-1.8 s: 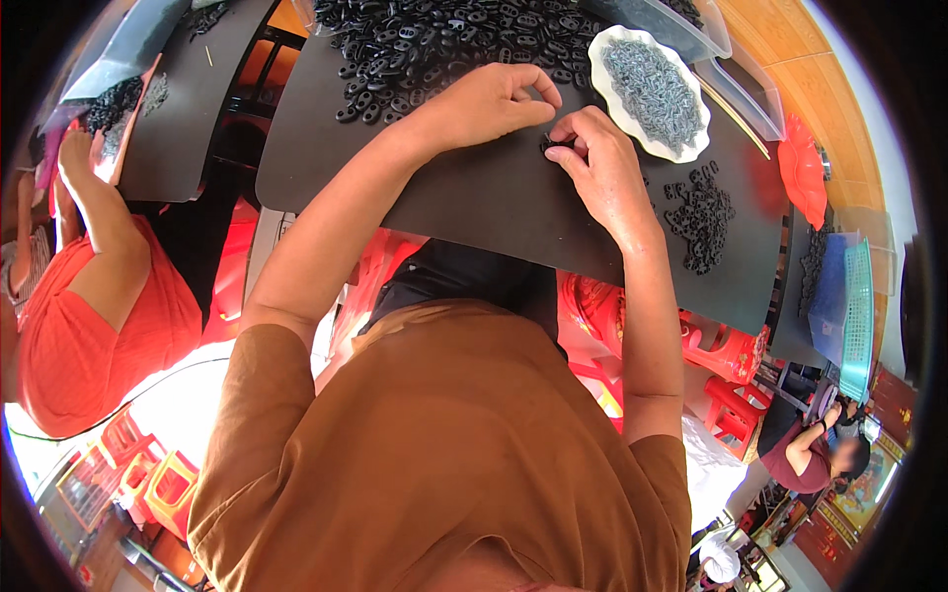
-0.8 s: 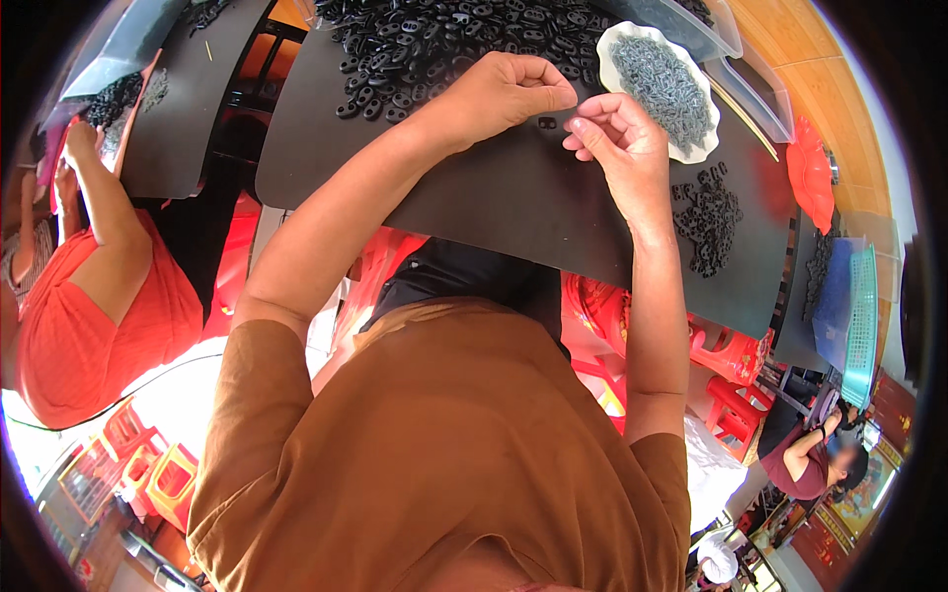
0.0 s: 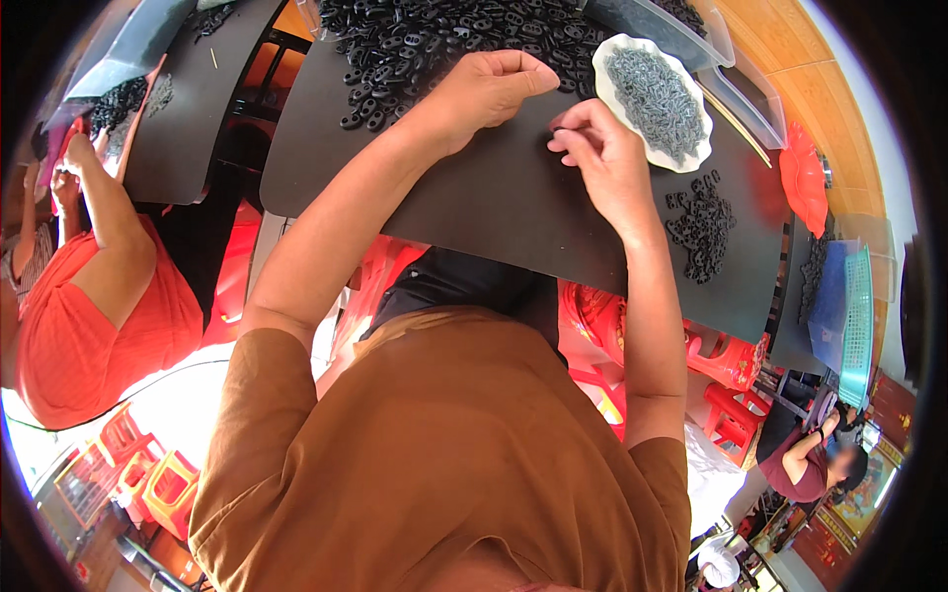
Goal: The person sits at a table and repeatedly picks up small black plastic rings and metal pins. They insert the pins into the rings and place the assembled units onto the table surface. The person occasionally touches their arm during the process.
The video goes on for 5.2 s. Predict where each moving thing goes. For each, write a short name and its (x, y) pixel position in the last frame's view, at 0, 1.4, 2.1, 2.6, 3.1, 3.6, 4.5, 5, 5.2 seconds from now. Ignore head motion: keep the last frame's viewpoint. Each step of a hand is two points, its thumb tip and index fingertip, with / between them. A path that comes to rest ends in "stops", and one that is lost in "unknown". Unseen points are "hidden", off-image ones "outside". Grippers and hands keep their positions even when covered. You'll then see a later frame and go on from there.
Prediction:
small black plastic insert: (554, 132) (590, 105) (578, 102) (578, 107) (575, 111) stops
left hand: (554, 77)/(555, 87) (563, 90)/(566, 98) (567, 93)/(569, 95) (568, 96)/(570, 98) (563, 101)/(562, 102) (559, 109)/(558, 108) (559, 114)/(562, 114) (564, 101)/(563, 102) (562, 110)/(554, 114)
right hand: (559, 134)/(564, 131) (590, 111)/(593, 102) (575, 112)/(572, 109) (569, 112)/(556, 110) (575, 116)/(561, 131) (571, 121)/(571, 141) stops

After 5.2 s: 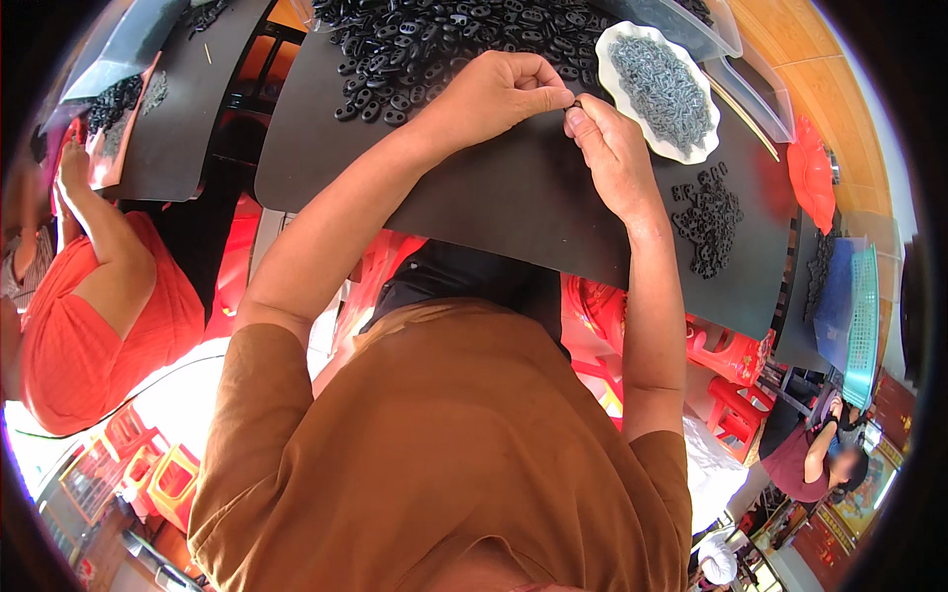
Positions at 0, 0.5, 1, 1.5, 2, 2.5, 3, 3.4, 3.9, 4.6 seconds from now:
small black plastic insert: (575, 104) (573, 105) (575, 105) (572, 103) (588, 99) (604, 95) (617, 91) (619, 91) (605, 93) (595, 96)
black oval plastic ring: hidden hidden hidden hidden hidden hidden (528, 92) (542, 93) (573, 95) (569, 80)
small metal spring pin: hidden (570, 98) hidden hidden hidden hidden hidden hidden (594, 87) (587, 91)
left hand: (564, 98)/(556, 103) (565, 90)/(560, 98) (566, 100)/(562, 106) (562, 93)/(560, 96) (563, 99)/(559, 101) (531, 80)/(563, 60) (532, 90)/(569, 59) (544, 99)/(578, 71) (560, 97)/(581, 86) (562, 86)/(570, 70)
right hand: (572, 110)/(579, 131) (571, 110)/(580, 131) (571, 113)/(579, 134) (567, 113)/(573, 130) (578, 102)/(574, 109) (619, 94)/(612, 96) (633, 95)/(626, 93) (634, 94)/(626, 91) (619, 93)/(612, 93) (600, 98)/(599, 99)

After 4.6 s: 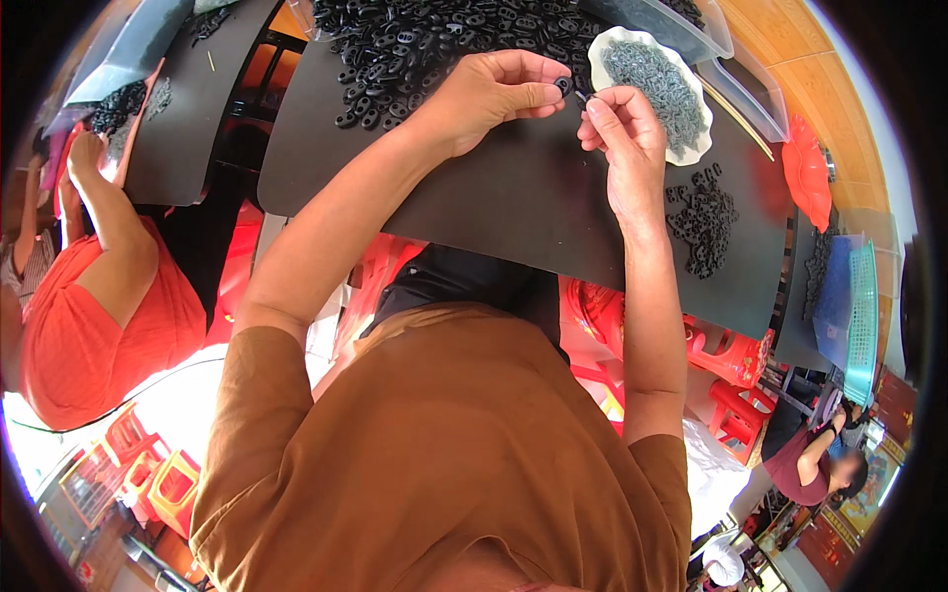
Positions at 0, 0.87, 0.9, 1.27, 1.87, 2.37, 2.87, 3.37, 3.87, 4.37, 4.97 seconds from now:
small black plastic insert: (588, 101) (579, 103) (580, 104) (577, 104) (577, 108) (576, 111) (574, 112) (566, 108) (555, 113) stops
black oval plastic ring: (563, 86) (566, 87) (566, 87) (567, 87) (567, 90) (568, 91) (566, 93) (565, 95) (548, 107) (550, 115) (550, 117)
right hand: (593, 103)/(592, 104) (584, 105)/(584, 107) (584, 105)/(584, 107) (584, 107)/(586, 109) (580, 109)/(587, 115) (579, 112)/(588, 120) (577, 113)/(586, 121) (570, 113)/(572, 112) (555, 120)/(564, 109) (555, 126)/(561, 111) (556, 126)/(566, 121)

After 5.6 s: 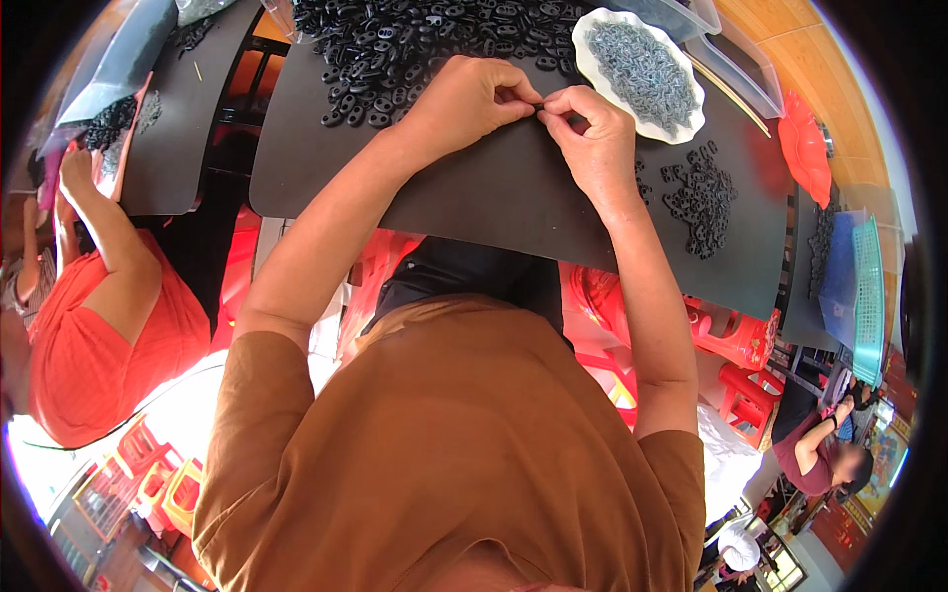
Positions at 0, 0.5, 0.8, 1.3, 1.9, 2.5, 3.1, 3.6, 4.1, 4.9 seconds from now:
pile of black plastic rings: (418, 40) (418, 40) (418, 40) (418, 40) (420, 15) (423, 7) (441, 13) (432, 17) (416, 3) (416, 3)
left hand: (525, 107)/(532, 99) (525, 105)/(529, 97) (526, 74)/(532, 61) (505, 58)/(518, 48) (394, 95)/(370, 39) (485, 119)/(487, 56) (392, 103)/(373, 47) (396, 86)/(364, 41) (455, 123)/(463, 101) (616, 87)/(615, 85)
right hand: (545, 113)/(555, 111) (545, 111)/(555, 113) (573, 85)/(578, 78) (648, 74)/(651, 65) (627, 159)/(632, 148) (646, 165)/(648, 154) (652, 170)/(659, 167) (662, 165)/(663, 155) (658, 158)/(663, 151) (661, 145)/(663, 140)

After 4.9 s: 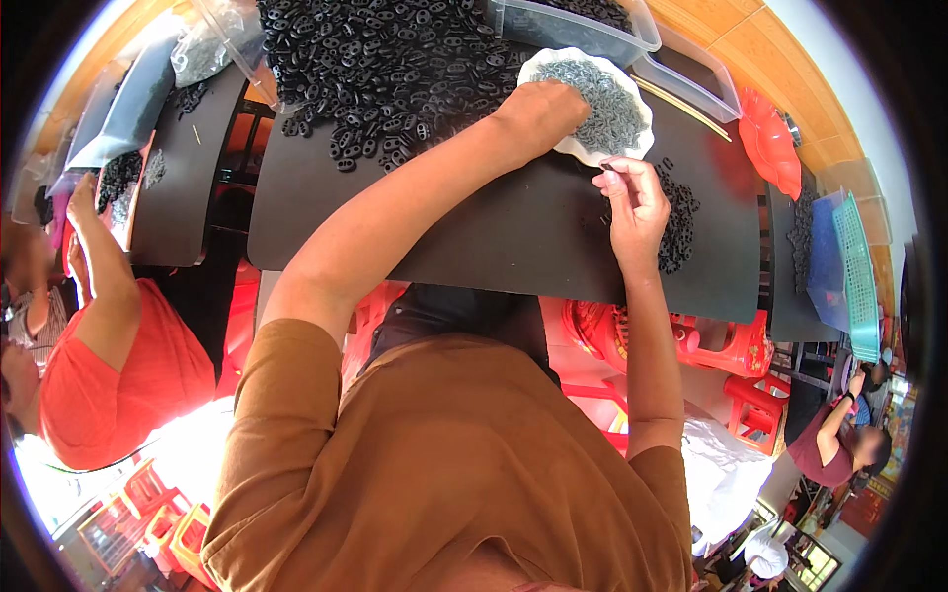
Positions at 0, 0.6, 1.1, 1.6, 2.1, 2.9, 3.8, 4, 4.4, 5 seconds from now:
small black plastic insert: (606, 167) (617, 153) (638, 148) (639, 123) (595, 107) hidden hidden hidden (576, 104) hidden
left hand: (567, 123)/(566, 121) (571, 114)/(572, 110) (575, 109)/(579, 105) (576, 120)/(581, 115) (579, 107)/(579, 95) (569, 110)/(574, 100) (567, 109)/(570, 101) (561, 111)/(568, 101) (566, 111)/(573, 100) (562, 113)/(563, 108)
right hand: (610, 172)/(612, 166) (618, 161)/(621, 150) (640, 156)/(641, 143) (639, 128)/(639, 118) (600, 112)/(596, 107) (579, 114)/(581, 112) (576, 108)/(579, 115) (571, 109)/(577, 112) (576, 115)/(581, 112) (574, 120)/(578, 118)

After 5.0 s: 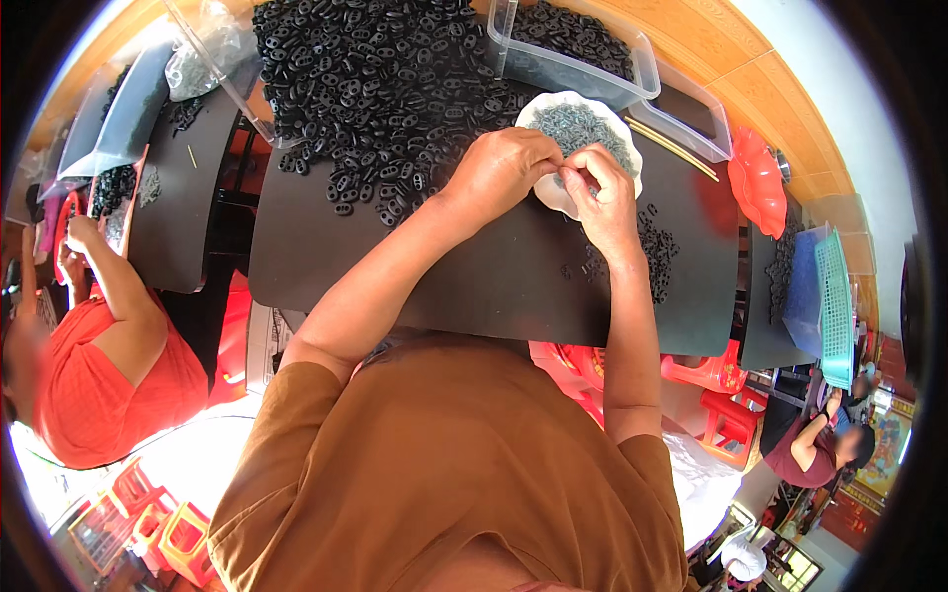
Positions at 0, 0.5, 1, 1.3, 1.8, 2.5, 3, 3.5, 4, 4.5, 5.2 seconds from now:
small black plastic insert: hidden hidden hidden hidden (587, 154) (570, 154) (574, 153) (570, 158) (569, 158) (564, 163) (558, 161)
left hand: (553, 166)/(555, 160) (553, 165)/(555, 158) (552, 150)/(549, 148) (552, 145)/(546, 148) (555, 149)/(552, 149) (560, 155)/(561, 152) (564, 152)/(565, 155) (556, 158)/(557, 155) (553, 158)/(556, 154) stops
right hand: (564, 172)/(568, 170) (569, 171)/(572, 167) (563, 161)/(567, 157) (569, 164)/(573, 161) (582, 160)/(587, 151) (572, 160)/(572, 149) (575, 161)/(578, 152) (576, 160)/(572, 152) (573, 162)/(571, 153) (568, 166)/(566, 159) (559, 165)/(559, 160)

